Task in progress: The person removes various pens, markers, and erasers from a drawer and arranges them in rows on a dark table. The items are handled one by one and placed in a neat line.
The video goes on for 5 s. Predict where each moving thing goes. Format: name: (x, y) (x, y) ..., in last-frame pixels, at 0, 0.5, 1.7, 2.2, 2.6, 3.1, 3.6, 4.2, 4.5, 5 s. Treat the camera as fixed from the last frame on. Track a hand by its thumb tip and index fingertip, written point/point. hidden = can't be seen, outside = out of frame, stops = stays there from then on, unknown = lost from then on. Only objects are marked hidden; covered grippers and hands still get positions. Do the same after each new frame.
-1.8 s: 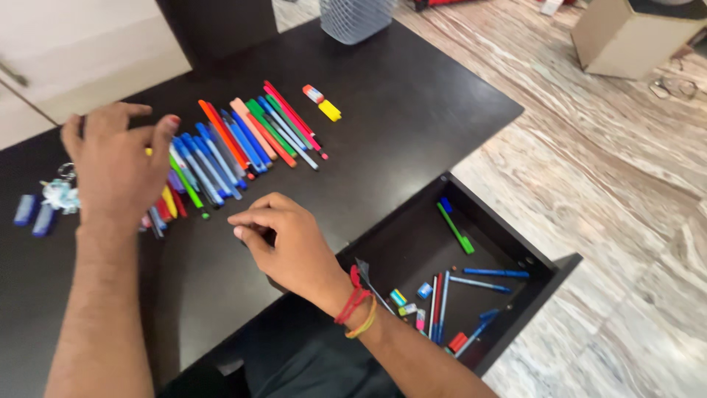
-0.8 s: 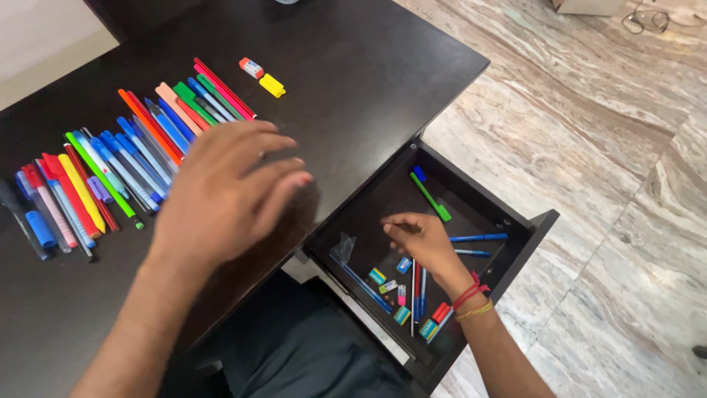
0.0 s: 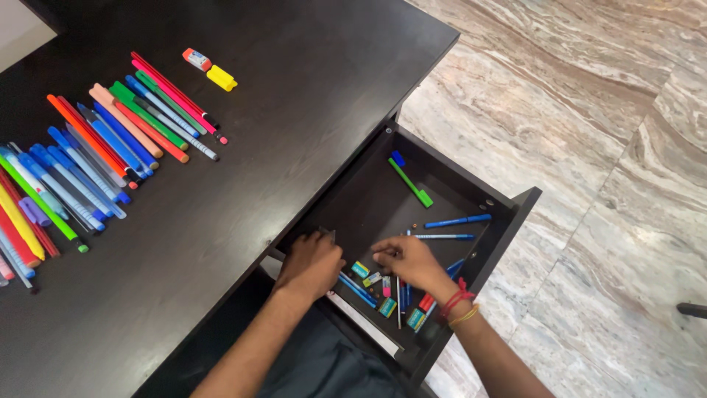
small clear plastic bag: (327, 235) (331, 230) (327, 247) (111, 221) outside outside outside outside stops
left hand: (343, 264)/(331, 260) (344, 263)/(331, 257) (314, 262)/(307, 218) (40, 255)/(22, 232) outside outside outside outside outside outside
right hand: (377, 258)/(375, 250) (358, 263)/(360, 258) (344, 255)/(341, 256) (126, 237)/(126, 224) outside outside outside outside outside (287, 226)/(282, 214)

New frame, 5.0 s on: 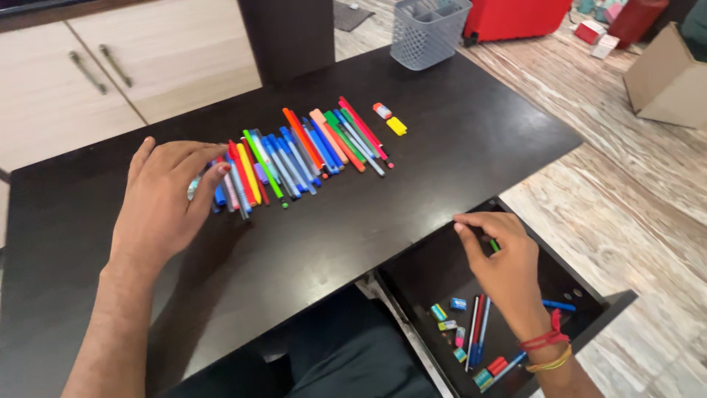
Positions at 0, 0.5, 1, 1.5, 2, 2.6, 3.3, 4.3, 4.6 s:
light blue pen with blue cap: (484, 326) (484, 326) (484, 326) (484, 326) (484, 326) (484, 326) (506, 321) (518, 268) (527, 233)
left hand: (223, 170)/(222, 151) (355, 180)/(356, 153) (467, 194)/(466, 168) (537, 221)/(536, 195) (534, 274)/(538, 252) (478, 302)/(485, 271) (505, 354)/(499, 332) (524, 291)/(515, 278) (528, 253)/(523, 258)
right hand: (460, 225)/(459, 215) (516, 233)/(514, 222) (562, 238)/(563, 228) (578, 246)/(579, 237) (553, 271)/(556, 259) (526, 302)/(532, 281) (527, 309)/(514, 293) (522, 253)/(521, 238) (527, 206)/(530, 187)

